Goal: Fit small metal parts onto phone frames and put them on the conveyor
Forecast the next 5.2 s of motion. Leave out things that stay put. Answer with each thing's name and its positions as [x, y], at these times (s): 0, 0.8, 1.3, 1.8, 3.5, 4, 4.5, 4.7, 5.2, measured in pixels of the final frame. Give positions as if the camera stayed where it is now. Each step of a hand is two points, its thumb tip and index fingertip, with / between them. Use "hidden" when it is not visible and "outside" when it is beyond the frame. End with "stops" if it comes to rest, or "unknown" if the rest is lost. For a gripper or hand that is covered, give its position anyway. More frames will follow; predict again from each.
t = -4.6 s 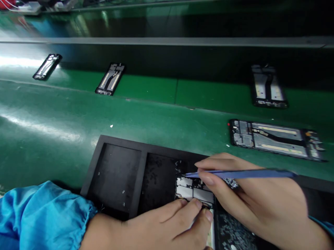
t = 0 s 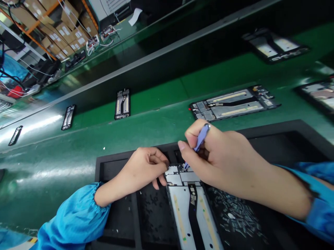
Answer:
purple tweezers: [197, 146] [201, 143] [210, 115] [221, 100] hidden [196, 149] [203, 141] [200, 142] [242, 142]
phone frame with black ribbon cable: [192, 212] [191, 211] [194, 213] [193, 213] [173, 179] [197, 221] [194, 213] [194, 213] [196, 216]
left hand: [167, 170]/[168, 168] [165, 171]/[168, 167] [151, 167]/[152, 165] [194, 224]/[172, 189] [185, 201]/[145, 168] [195, 228]/[176, 189] [193, 184]/[183, 167] [195, 182]/[184, 167] [190, 165]/[184, 169]
right hand: [186, 144]/[194, 148] [192, 143]/[195, 146] [196, 110]/[209, 108] [224, 75]/[212, 82] unknown

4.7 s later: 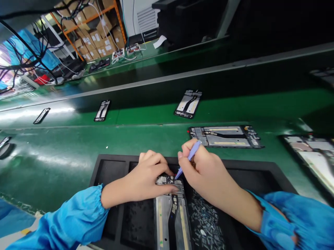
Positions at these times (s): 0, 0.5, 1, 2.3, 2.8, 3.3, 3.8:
purple tweezers: [188, 159] [220, 167] [219, 163] [143, 158] [141, 160] [138, 165] [161, 147]
phone frame with black ribbon cable: [172, 217] [173, 219] [176, 214] [171, 214] [172, 216] [172, 217] [173, 211]
left hand: [179, 193]/[173, 178] [178, 177]/[172, 180] [175, 183]/[173, 185] [188, 235]/[192, 220] [191, 238]/[193, 221] [191, 241]/[194, 221] [191, 234]/[193, 220]
right hand: [181, 154]/[186, 159] [207, 155]/[218, 177] [203, 159]/[212, 178] [135, 162]/[149, 170] [133, 166]/[150, 173] [131, 171]/[149, 174] [150, 155]/[154, 158]

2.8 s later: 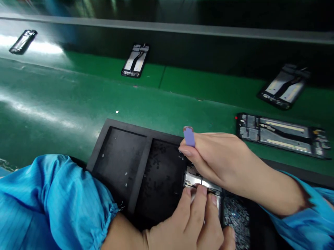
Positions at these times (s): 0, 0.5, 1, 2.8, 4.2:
purple tweezers: [189, 142] [177, 147] [244, 129] [276, 128] hidden
phone frame with black ribbon cable: [201, 212] [201, 212] [202, 205] [205, 201] [231, 229]
left hand: [217, 234]/[229, 222] [217, 237]/[232, 223] [216, 229]/[230, 222] [218, 204]/[215, 203] [207, 168]/[208, 162]
right hand: [180, 149]/[196, 163] [168, 155]/[189, 162] [210, 138]/[211, 143] [232, 131]/[230, 137] [271, 186]/[269, 192]

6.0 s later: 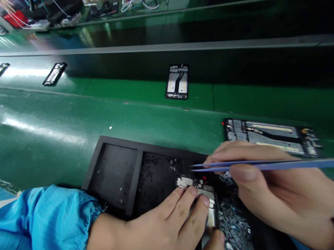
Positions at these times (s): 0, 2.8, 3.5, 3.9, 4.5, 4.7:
purple tweezers: [264, 165] [258, 187] [240, 178] [246, 181] [252, 182] [252, 183]
phone frame with black ribbon cable: [197, 221] [194, 227] [196, 225] [198, 227] [200, 226] [201, 226]
left hand: [201, 240]/[219, 222] [189, 211]/[189, 192] [179, 177]/[183, 178] [185, 184]/[182, 175] [183, 180]/[185, 177] [185, 180]/[184, 176]
right hand: [222, 160]/[208, 156] [225, 184]/[218, 192] [232, 172]/[216, 182] [239, 174]/[220, 184] [239, 171]/[221, 190] [242, 173]/[218, 189]

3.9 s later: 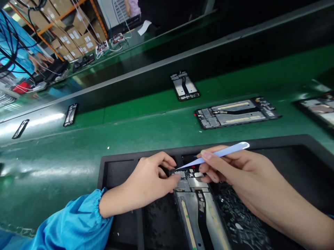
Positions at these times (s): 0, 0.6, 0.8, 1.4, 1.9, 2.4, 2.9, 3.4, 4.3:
purple tweezers: [213, 156] [216, 156] [217, 157] [219, 154] [215, 156] [230, 150] [225, 175] [221, 167] [212, 151]
left hand: [178, 177]/[175, 170] [175, 174]/[178, 171] [176, 173]/[176, 170] [175, 175]/[175, 170] [175, 173]/[175, 169] [176, 174]/[175, 170] [172, 178]/[176, 170] [172, 173]/[177, 170] [175, 174]/[176, 170]
right hand: [202, 152]/[202, 167] [200, 150]/[204, 172] [202, 151]/[202, 172] [205, 148]/[207, 170] [199, 151]/[203, 173] [211, 146]/[211, 163] [205, 174]/[196, 176] [200, 167]/[193, 173] [199, 148]/[199, 161]

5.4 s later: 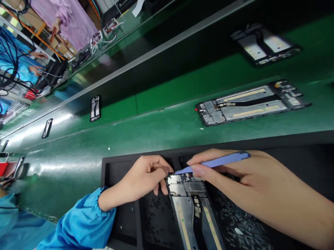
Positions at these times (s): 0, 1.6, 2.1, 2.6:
purple tweezers: [212, 164] hidden hidden [211, 157]
left hand: [169, 174]/[172, 175] [172, 178]/[171, 177] stops

